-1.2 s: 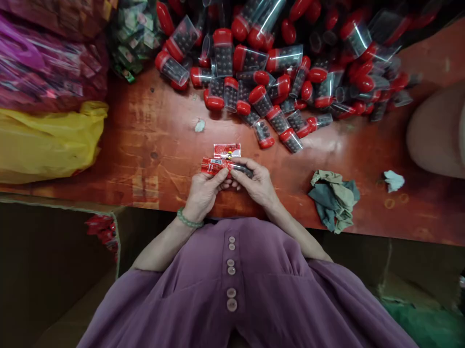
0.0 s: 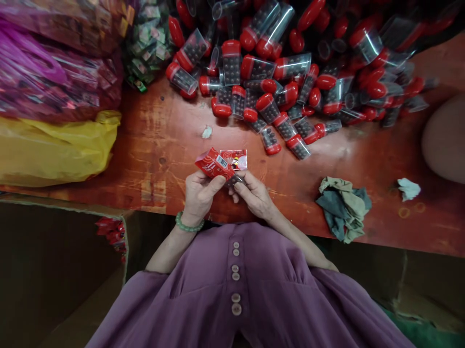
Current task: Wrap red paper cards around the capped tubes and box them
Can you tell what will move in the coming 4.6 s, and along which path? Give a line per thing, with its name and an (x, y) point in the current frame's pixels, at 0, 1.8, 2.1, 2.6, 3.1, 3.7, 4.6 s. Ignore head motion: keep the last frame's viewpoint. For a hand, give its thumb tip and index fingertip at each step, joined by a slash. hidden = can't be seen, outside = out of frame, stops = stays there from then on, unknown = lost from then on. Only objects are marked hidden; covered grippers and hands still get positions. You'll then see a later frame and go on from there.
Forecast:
red-capped clear tube of dark beads: (269, 139) (269, 139) (269, 139) (269, 139) (267, 141) (264, 156) (248, 179)
red printed card sleeve: (235, 159) (235, 159) (235, 159) (234, 154) (232, 156) (233, 156) (234, 175)
left hand: (226, 175)/(227, 171) (192, 204)/(187, 190) (242, 172)/(245, 160) (243, 168)/(241, 168) (237, 163)/(233, 168) (234, 163)/(234, 166) (238, 180)/(236, 180)
right hand: (235, 184)/(231, 183) (328, 196)/(331, 205) (350, 205)/(351, 201) (346, 192)/(348, 204) (275, 142)/(261, 136) (265, 166)/(258, 153) (259, 187)/(243, 174)

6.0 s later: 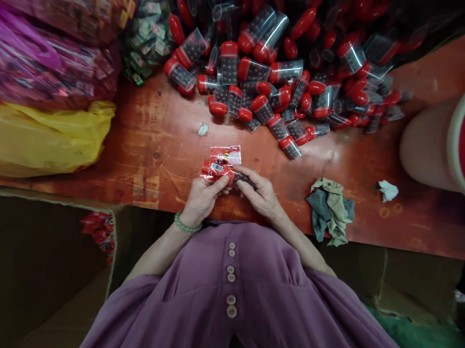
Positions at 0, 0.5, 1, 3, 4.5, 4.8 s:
red-capped clear tube of dark beads: (238, 179) (234, 178) (231, 170) (212, 164) (39, 260) hidden
red printed card sleeve: (215, 170) (211, 164) (211, 155) (198, 147) (33, 251) hidden
left hand: (231, 176)/(230, 178) (228, 173)/(226, 172) (223, 166)/(226, 169) (199, 149)/(208, 160) (81, 251)/(72, 250) (185, 191)/(181, 174)
right hand: (238, 182)/(230, 168) (231, 184)/(230, 164) (229, 178)/(226, 155) (214, 175)/(211, 149) (229, 172)/(229, 156) (237, 165)/(230, 163)

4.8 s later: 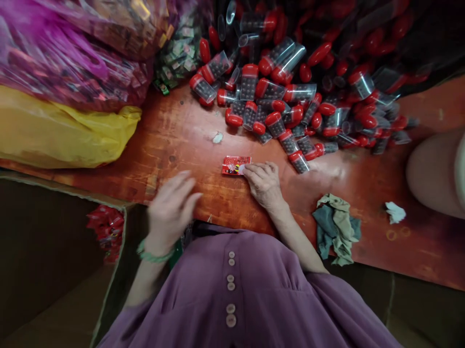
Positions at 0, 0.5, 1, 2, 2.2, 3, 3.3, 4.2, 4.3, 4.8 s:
red-capped clear tube of dark beads: (299, 162) (299, 162) (295, 166) (269, 195) (264, 195) (259, 193) (253, 185) (242, 181) stops
red printed card sleeve: (236, 166) (243, 161) (242, 161) (249, 182) (250, 187) (238, 174) (234, 170) (224, 166) stops
left hand: (197, 195)/(197, 178) (241, 170)/(245, 170) (246, 169)/(246, 166) (253, 195)/(257, 194) (251, 198)/(254, 196) (246, 199)/(254, 195) (226, 187)/(217, 160) (238, 177)/(236, 175) (237, 175)/(237, 175) (235, 174)/(233, 172)
right hand: (246, 174)/(240, 172) (261, 170)/(262, 169) (287, 168)/(296, 159) (268, 202)/(255, 189) (259, 202)/(250, 190) (249, 197)/(244, 192) (244, 192)/(245, 174) (236, 186)/(236, 169) (235, 184)/(235, 167) (231, 186)/(235, 168)

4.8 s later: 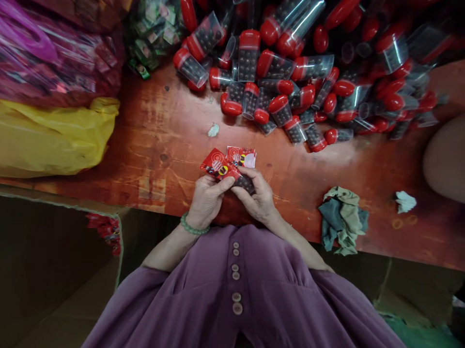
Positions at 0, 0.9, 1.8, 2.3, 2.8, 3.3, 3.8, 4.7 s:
red-capped clear tube of dark beads: (240, 181) (243, 187) (236, 191) (235, 188) (231, 187) (230, 181) (232, 178) (64, 247)
red printed card sleeve: (219, 165) (221, 171) (215, 177) (215, 168) (209, 171) (213, 167) (221, 171) (68, 244)
left hand: (236, 177)/(234, 172) (239, 183)/(237, 181) (225, 191)/(226, 189) (226, 182)/(227, 180) (227, 180)/(229, 174) (229, 175)/(230, 177) (231, 180)/(233, 182) (94, 253)/(77, 240)
right hand: (232, 187)/(235, 167) (233, 195)/(235, 170) (232, 198)/(229, 178) (234, 195)/(232, 181) (230, 192)/(228, 180) (230, 187)/(231, 173) (229, 191)/(236, 178) (240, 184)/(242, 168)

